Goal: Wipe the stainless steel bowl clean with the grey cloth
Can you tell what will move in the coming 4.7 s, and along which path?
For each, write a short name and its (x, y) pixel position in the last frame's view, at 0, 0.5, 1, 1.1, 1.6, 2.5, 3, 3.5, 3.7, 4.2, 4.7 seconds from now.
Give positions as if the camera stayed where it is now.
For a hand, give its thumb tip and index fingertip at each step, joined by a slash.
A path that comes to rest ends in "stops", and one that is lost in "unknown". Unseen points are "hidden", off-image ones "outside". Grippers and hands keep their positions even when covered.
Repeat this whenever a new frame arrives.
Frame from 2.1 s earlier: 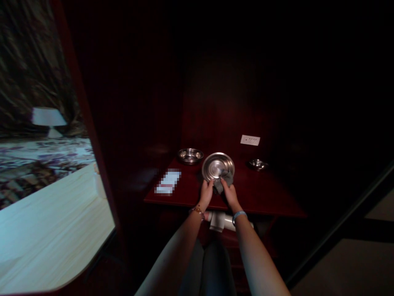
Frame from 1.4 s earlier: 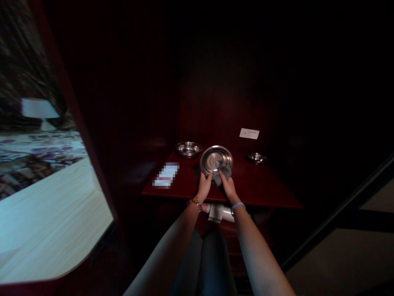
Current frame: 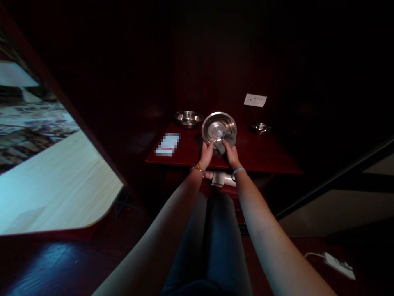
left hand: (213, 140)/(212, 136) (213, 140)/(212, 136) (218, 142)/(206, 133) (218, 142)/(203, 135) (214, 140)/(211, 135) stops

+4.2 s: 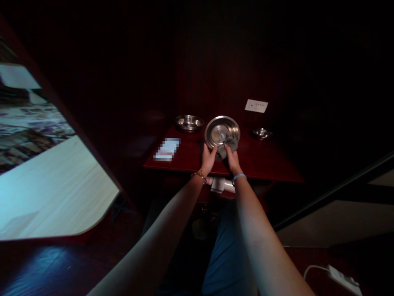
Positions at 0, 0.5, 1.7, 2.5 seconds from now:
shallow stainless steel bowl: (222, 133) (221, 133) (214, 136) (218, 141)
left hand: (217, 146)/(212, 139) (216, 145)/(211, 140) (210, 146)/(207, 145) (210, 184)/(207, 173)
right hand: (226, 146)/(224, 143) (225, 145)/(223, 144) (220, 147)/(217, 146) (225, 150)/(223, 152)

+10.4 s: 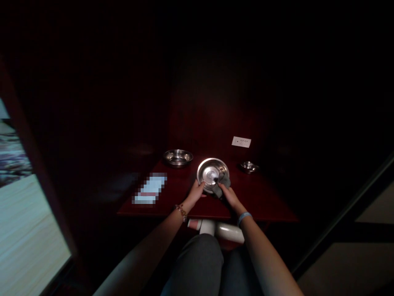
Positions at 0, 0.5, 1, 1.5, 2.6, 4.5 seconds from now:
grey cloth: (221, 187) (225, 183) (226, 183) (226, 184) (227, 183) (232, 181)
left hand: (206, 182)/(204, 178) (206, 180)/(202, 176) (205, 177)/(204, 174) (211, 180)/(208, 178) (216, 182)/(207, 171) (203, 177)/(200, 172)
right hand: (219, 184)/(215, 188) (223, 184)/(220, 189) (224, 182)/(223, 185) (224, 183)/(222, 187) (226, 183)/(224, 185) (233, 183)/(234, 177)

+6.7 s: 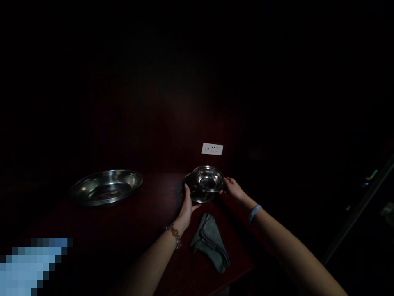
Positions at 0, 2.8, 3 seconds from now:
shallow stainless steel bowl: (199, 190) (224, 183) (224, 183)
small stainless steel bowl: (209, 178) (225, 179) (225, 179)
left hand: (186, 187)/(192, 186) (199, 195)/(201, 194) (204, 198)/(206, 198)
right hand: (222, 177)/(219, 184) (225, 185)/(225, 187) (216, 218)/(213, 210)

